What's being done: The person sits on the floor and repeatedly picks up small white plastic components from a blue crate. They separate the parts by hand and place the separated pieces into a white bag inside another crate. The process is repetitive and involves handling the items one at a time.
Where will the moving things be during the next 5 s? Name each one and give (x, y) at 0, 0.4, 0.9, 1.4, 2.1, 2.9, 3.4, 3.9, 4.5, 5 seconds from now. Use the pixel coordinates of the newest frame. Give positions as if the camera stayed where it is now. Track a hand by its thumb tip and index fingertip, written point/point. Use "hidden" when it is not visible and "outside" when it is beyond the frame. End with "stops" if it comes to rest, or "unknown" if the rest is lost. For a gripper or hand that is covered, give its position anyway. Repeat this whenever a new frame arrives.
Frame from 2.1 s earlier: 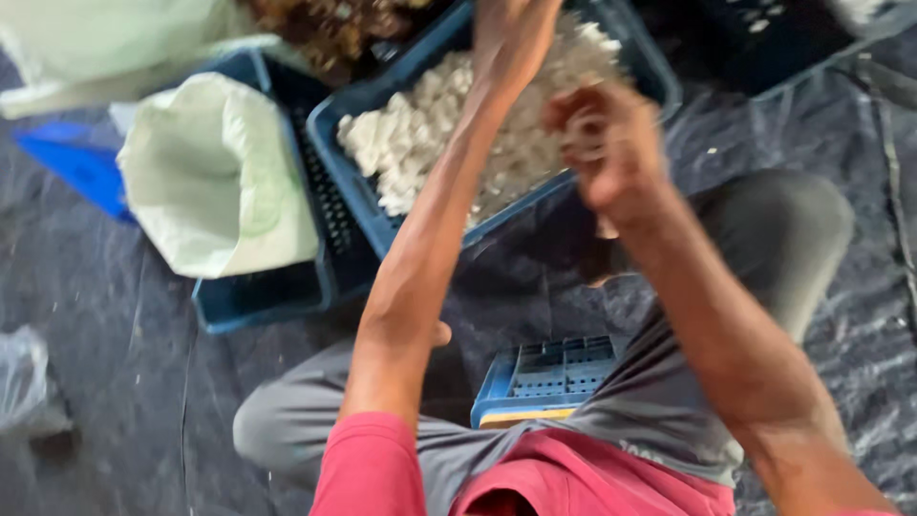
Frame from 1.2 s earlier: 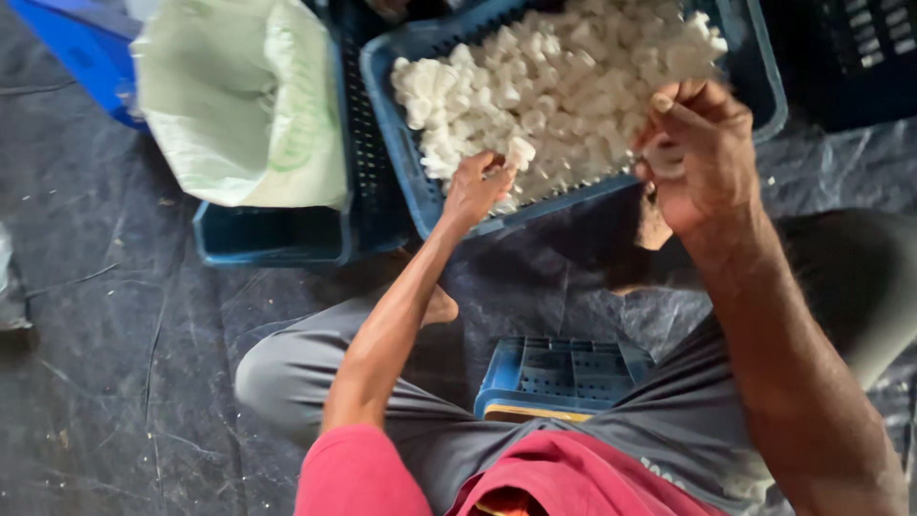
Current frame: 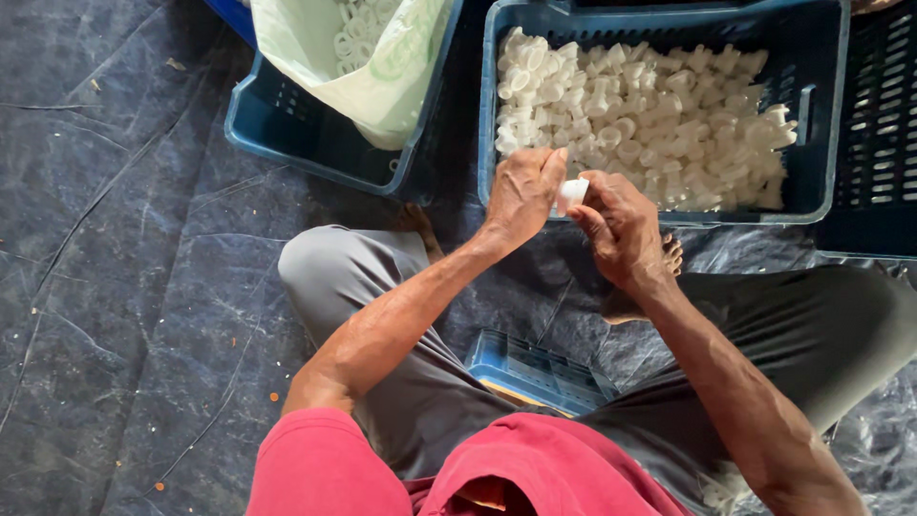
bunch of white plastic rings: hidden hidden (594, 240) (619, 213) (602, 244) (606, 245) (619, 229) (799, 201) (891, 205) (868, 208)
white plastic threaded fitting: (570, 193) (563, 198) (582, 190) (580, 187) (587, 195) (585, 199) (548, 191) (767, 169) hidden hidden
left hand: (562, 152)/(555, 177) (563, 166)/(553, 193) (583, 169)/(575, 165) (578, 149)/(569, 182) (584, 165)/(566, 177) (583, 168)/(565, 185) (546, 162)/(545, 200) (745, 158)/(746, 162) (606, 166)/(604, 164) (617, 148)/(614, 121)
right hand: (573, 210)/(580, 178) (570, 209)/(573, 190) (595, 180)/(580, 196) (582, 202)/(584, 178) (601, 169)/(576, 198) (609, 177)/(572, 199) (610, 210)/(611, 171) (851, 166)/(804, 159) outside/(915, 193) outside/(884, 208)

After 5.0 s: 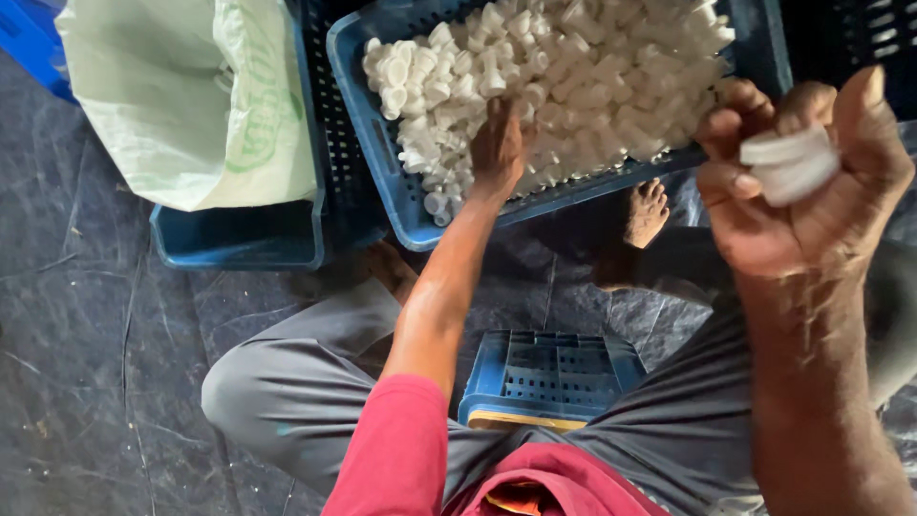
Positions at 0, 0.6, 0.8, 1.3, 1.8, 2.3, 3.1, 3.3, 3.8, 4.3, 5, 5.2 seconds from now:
bunch of white plastic rings: (789, 163) (652, 204) (547, 255) (517, 269) (524, 261) (519, 271) (506, 262) (511, 260) (501, 264) (535, 242) hidden hidden
white plastic threaded fitting: hidden (482, 136) (484, 218) (471, 235) (460, 237) (469, 241) (455, 261) (453, 258) (455, 260) (449, 252) (419, 190) (443, 235)
left hand: (536, 119)/(520, 91) (489, 153)/(487, 108) (486, 244)/(461, 178) (456, 261)/(444, 258) (458, 265)/(433, 256) (462, 272)/(441, 260) (436, 237)/(455, 277) (435, 232)/(454, 275) (437, 237)/(451, 276) (431, 245)/(443, 261) (403, 203)/(404, 194) (428, 220)/(434, 213)
right hand: (887, 103)/(808, 161) (633, 136)/(638, 145) (503, 217)/(499, 195) (478, 232)/(475, 235) (477, 222)/(477, 208) (478, 234)/(475, 229) (467, 281)/(452, 234) (476, 276)/(459, 223) (467, 279)/(454, 236) (516, 212)/(486, 195) (260, 142)/(287, 114) (430, 251)/(421, 227)

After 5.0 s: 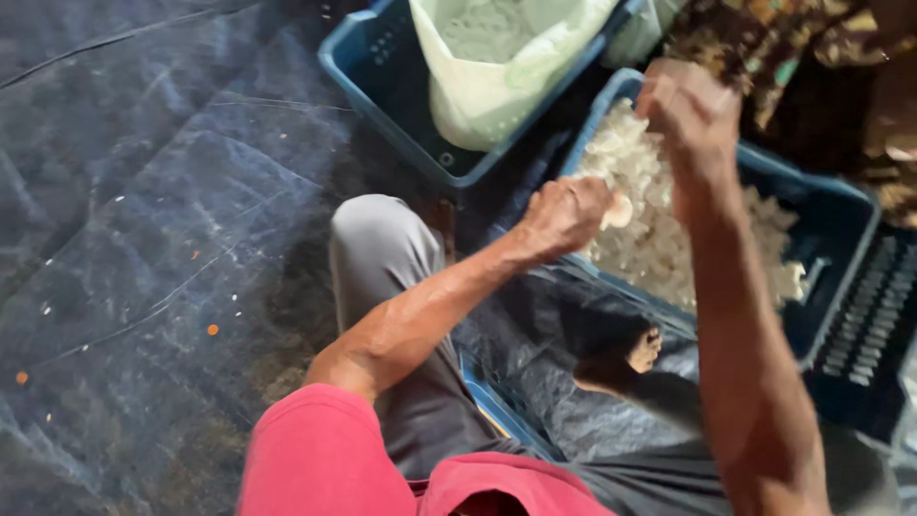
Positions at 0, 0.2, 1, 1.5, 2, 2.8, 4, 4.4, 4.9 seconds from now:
white plastic threaded fitting: (616, 211) (616, 252) hidden hidden hidden hidden hidden hidden hidden
white plastic threaded fitting: hidden hidden hidden hidden (678, 272) (663, 272) (651, 277) (635, 269) (625, 256)
bunch of white plastic rings: hidden hidden hidden hidden hidden hidden hidden (655, 279) (634, 324)
left hand: (597, 208)/(596, 203) (613, 234)/(606, 233) (630, 165)/(629, 169) (628, 165)/(630, 179) (679, 254)/(668, 265) (668, 253)/(652, 256) (666, 254)/(638, 259) (649, 241)/(621, 257) (633, 244)/(630, 243)
right hand: (650, 93)/(651, 94) (613, 255)/(610, 234) (671, 264)/(675, 246) (619, 241)/(621, 227) (667, 286)/(684, 257) (666, 269)/(661, 261) (668, 265)/(641, 271) (656, 290)/(666, 267) (646, 270)/(632, 280)

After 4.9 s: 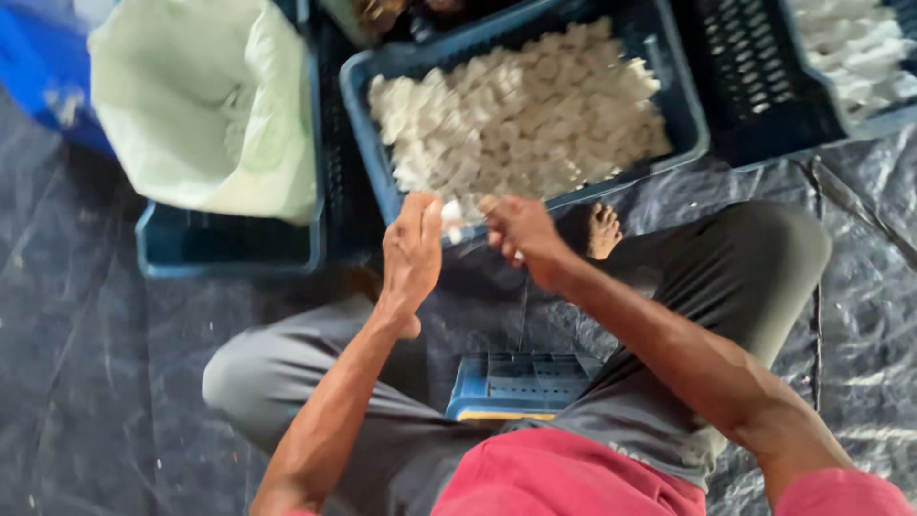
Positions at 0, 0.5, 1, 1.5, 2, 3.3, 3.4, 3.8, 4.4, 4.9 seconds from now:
white plastic threaded fitting: (454, 216) (794, 36) hidden hidden hidden hidden hidden hidden hidden hidden
bunch of white plastic rings: (517, 255) (591, 212) (688, 155) (625, 178) (526, 237) (529, 234) (525, 236) (525, 236) (533, 216) (541, 197)
white plastic threaded fitting: hidden hidden hidden (468, 140) (487, 210) (486, 208) (484, 211) (485, 211) (470, 210) (438, 201)
left hand: (440, 209)/(444, 205) (457, 210)/(448, 189) (483, 138)/(473, 105) (469, 151)/(463, 142) (471, 227)/(472, 212) (472, 214)/(457, 208) (472, 213)/(457, 209) (471, 215)/(458, 213) (470, 210)/(458, 197) (421, 197)/(433, 213)
right hand: (483, 208)/(487, 222) (770, 76)/(731, 77) (700, 95)/(676, 108) (612, 123)/(607, 128) (497, 191)/(485, 214) (495, 184)/(485, 199) (486, 191)/(477, 202) (490, 188)/(479, 207) (483, 217)/(479, 200) (533, 180)/(515, 165)

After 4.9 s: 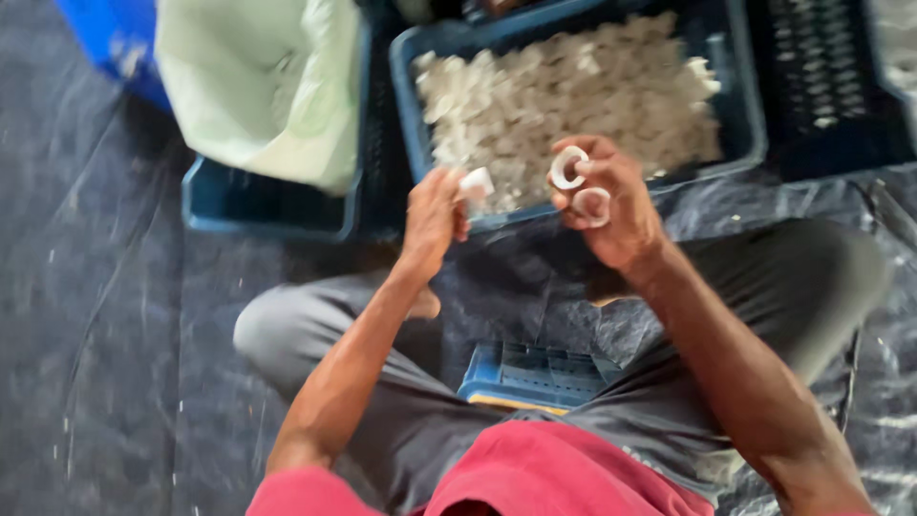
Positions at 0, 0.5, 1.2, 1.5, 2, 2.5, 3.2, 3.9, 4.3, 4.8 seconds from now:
bunch of white plastic rings: (582, 188) (757, 152) (767, 142) (753, 136) (604, 185) (543, 220) (545, 212) (547, 205) (552, 229) (547, 228)
white plastic threaded fitting: hidden hidden hidden hidden (507, 157) (494, 178) (510, 199) (501, 193) (500, 197) (507, 198)
left hand: (459, 177)/(469, 195) (768, 18)/outside (560, 174)/(568, 148) (566, 176)/(562, 154) (504, 180)/(501, 162) (504, 203)/(492, 156) (503, 185)/(496, 189) (481, 159)/(487, 179) (486, 167)/(482, 187) (493, 173)/(483, 191)
right hand: (576, 169)/(559, 153) (808, 102)/(761, 116) (807, 78)/(783, 97) (777, 74)/(763, 83) (576, 138)/(569, 137) (519, 187)/(506, 181) (519, 186)/(516, 187) (519, 204)/(516, 163) (528, 204)/(520, 175) (524, 190)/(507, 190)

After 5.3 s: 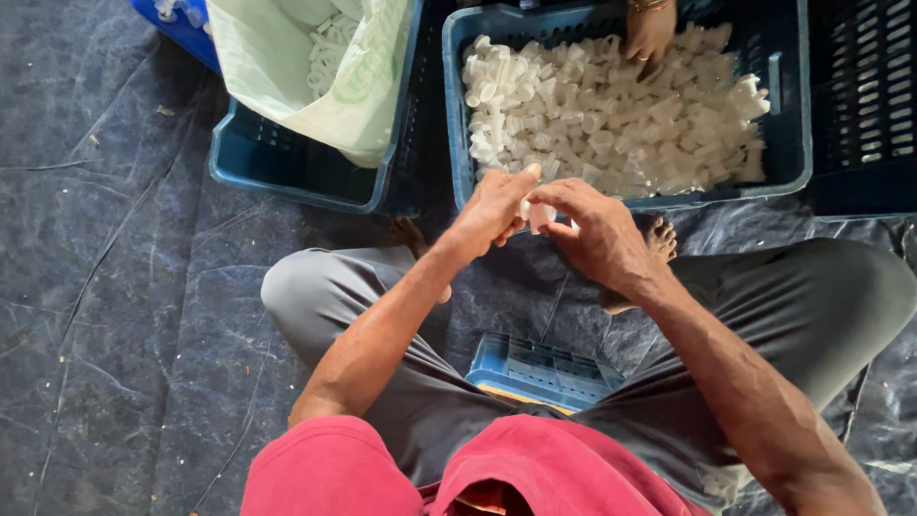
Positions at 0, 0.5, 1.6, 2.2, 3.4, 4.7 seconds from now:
bunch of white plastic rings: (584, 235) (582, 243) (811, 184) (830, 166) (571, 230) (598, 237)
white plastic threaded fitting: (539, 214) (543, 210) outside hidden hidden hidden
left hand: (534, 165)/(532, 211) (538, 171)/(524, 196) (851, 47)/(860, 57) (555, 164)/(574, 148) (542, 213)/(546, 165) (545, 217)/(525, 202)
right hand: (546, 230)/(535, 191) (551, 196)/(543, 212) (875, 143)/(838, 139) (874, 119)/(866, 117) (561, 179)/(548, 204) (574, 194)/(563, 184)

